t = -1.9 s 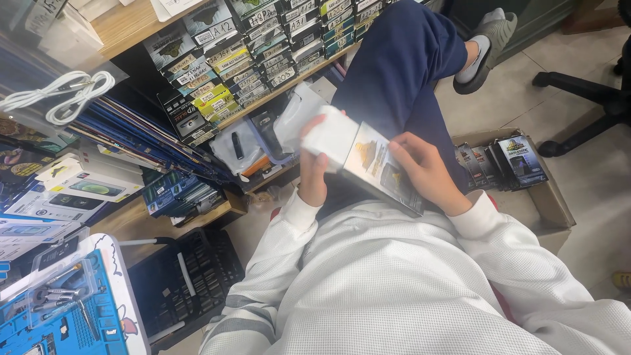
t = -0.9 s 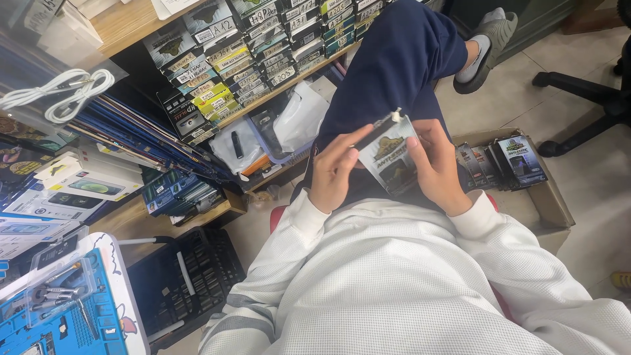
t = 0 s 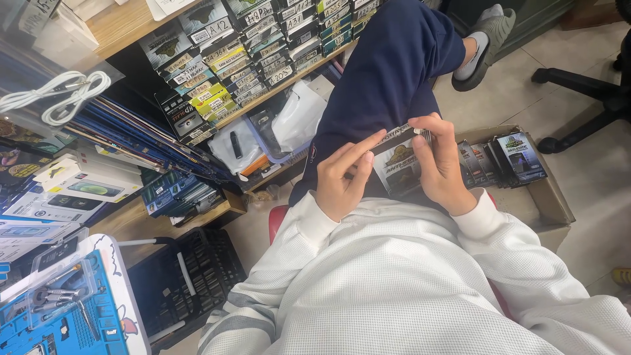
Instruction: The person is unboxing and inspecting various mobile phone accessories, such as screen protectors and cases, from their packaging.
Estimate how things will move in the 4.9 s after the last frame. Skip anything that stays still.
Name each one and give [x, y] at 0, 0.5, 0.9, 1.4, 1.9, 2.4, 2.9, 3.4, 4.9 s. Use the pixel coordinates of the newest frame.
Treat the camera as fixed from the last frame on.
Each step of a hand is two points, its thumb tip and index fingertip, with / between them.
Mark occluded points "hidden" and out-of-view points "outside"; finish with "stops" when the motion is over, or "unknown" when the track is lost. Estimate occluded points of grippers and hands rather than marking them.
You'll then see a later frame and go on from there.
screen protector box with handwritten label: [400, 162] [408, 164] [411, 166] [373, 162] [205, 150] [193, 146] [198, 139] [192, 136] [177, 110]
left hand: [368, 153]/[383, 133] [381, 163]/[395, 143] [385, 163]/[397, 143] [374, 173]/[367, 151] [205, 170]/[193, 157] [195, 164]/[198, 152] [203, 160]/[207, 148] [201, 158]/[200, 145] [210, 137]/[182, 113]
right hand: [421, 138]/[410, 121] [442, 140]/[423, 122] [435, 134]/[415, 137] [407, 155]/[400, 114] [417, 125]/[406, 126] [414, 130]/[400, 131] [412, 136]/[395, 138] [408, 138]/[392, 140] [421, 130]/[408, 134]

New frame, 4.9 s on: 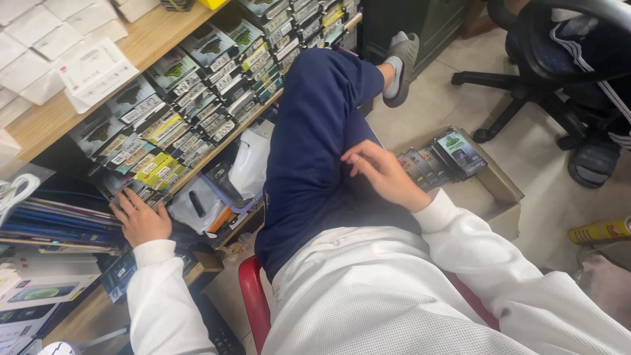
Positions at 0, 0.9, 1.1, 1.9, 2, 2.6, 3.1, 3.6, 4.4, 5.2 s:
screen protector box with handwritten label: hidden hidden hidden hidden hidden hidden hidden [418, 178] [429, 167] [296, 192]
left hand: [161, 205]/[126, 188] [315, 181]/[311, 153] [313, 182]/[309, 155] [314, 182]/[311, 156] [315, 182]/[311, 155] [315, 180]/[311, 154] [313, 183]/[311, 156] [312, 184]/[308, 157] [313, 184]/[310, 158] [328, 215]/[265, 173]
right hand: [353, 156]/[344, 161] [441, 198]/[447, 199] [430, 196]/[438, 194] [420, 189]/[428, 182] [417, 190]/[427, 181] [410, 187]/[410, 178] [410, 188]/[414, 186] [429, 188]/[428, 181] [442, 182]/[450, 176] [311, 215]/[305, 191]

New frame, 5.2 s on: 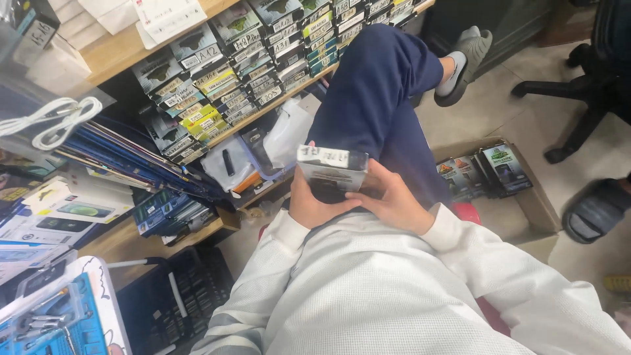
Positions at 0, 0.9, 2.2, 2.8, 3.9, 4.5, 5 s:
screen protector box with handwritten label: [333, 172] [363, 180] [381, 171] [383, 154] [358, 154] [405, 188] [405, 188]
stack of white protector sleeves: hidden hidden hidden hidden [423, 137] [394, 154] [349, 187]
left hand: [358, 201]/[306, 146] [363, 200]/[353, 161] [365, 206]/[340, 155] [400, 181]/[367, 118] [333, 200]/[283, 147] [311, 193]/[315, 163] [332, 197]/[323, 186]
right hand: [344, 196]/[344, 172] [398, 174]/[390, 157] [437, 131]/[429, 156] [411, 145]/[409, 134] [446, 121]/[434, 123] [435, 131]/[428, 117] [416, 142]/[386, 144]

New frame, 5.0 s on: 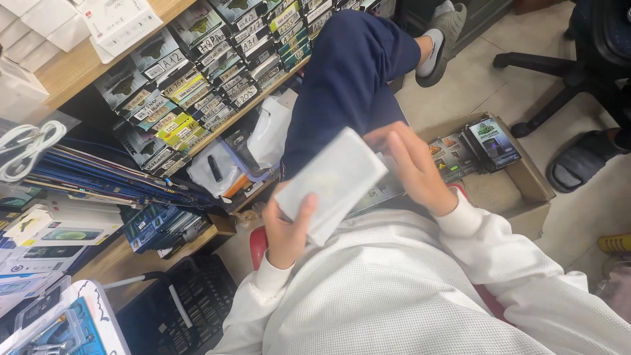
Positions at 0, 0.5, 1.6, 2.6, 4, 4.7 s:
screen protector box with handwritten label: [380, 192] [363, 206] hidden hidden hidden hidden
stack of white protector sleeves: [331, 184] [280, 165] [296, 168] [325, 164] [333, 171] [333, 173]
left hand: [315, 197]/[306, 186] [268, 177]/[267, 170] [287, 174]/[280, 163] [315, 180]/[301, 157] [336, 193]/[335, 179] [326, 186]/[336, 176]
right hand: [393, 131]/[363, 136] [374, 194]/[368, 184] [488, 187]/[492, 187] [339, 142]/[337, 124] [364, 122]/[352, 134] [352, 131]/[353, 138]

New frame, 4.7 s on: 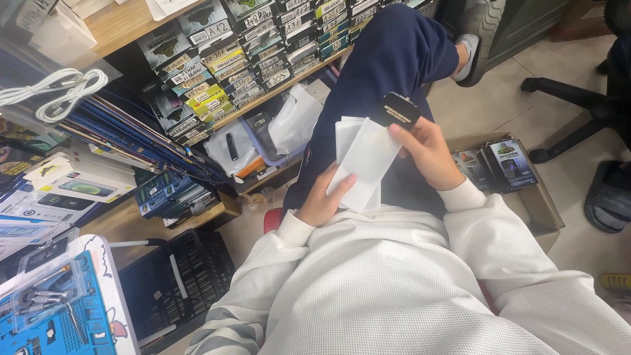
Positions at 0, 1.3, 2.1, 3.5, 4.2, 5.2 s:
stack of white protector sleeves: [363, 163] [351, 168] stops
black screen protector with gold print: [396, 114] [371, 137] [375, 140] [372, 137] [374, 140] [379, 142]
left hand: [355, 174]/[364, 167] [347, 170]/[358, 173] [348, 170]/[356, 180] [352, 161]/[354, 182] [350, 163]/[355, 177] [347, 166]/[355, 180]
right hand: [387, 125]/[387, 132] [375, 158]/[356, 139] [369, 183]/[342, 166] [379, 161]/[368, 127] [380, 147]/[376, 107] [366, 186]/[343, 165]

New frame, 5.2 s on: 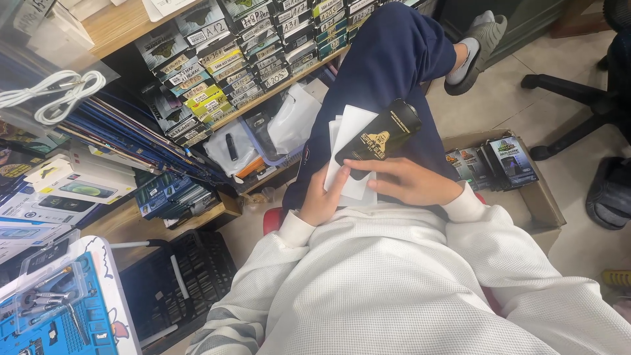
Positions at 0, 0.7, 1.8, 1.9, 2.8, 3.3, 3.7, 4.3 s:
black screen protector with gold print: [378, 139] [376, 139] [375, 137] [374, 136] [377, 139] [378, 139] [386, 139] [394, 125]
left hand: [345, 163]/[353, 177] [342, 161]/[347, 180] [342, 162]/[348, 179] [343, 161]/[347, 180] [345, 163]/[346, 183] [346, 162]/[344, 185] [362, 172]/[356, 184] [344, 162]/[349, 185]
right hand: [365, 183]/[341, 162] [360, 195]/[339, 164] [367, 189]/[344, 162] [377, 173]/[357, 148] [367, 180]/[347, 148] [395, 137]/[389, 130] [384, 147]/[385, 147] [387, 127]/[394, 122]

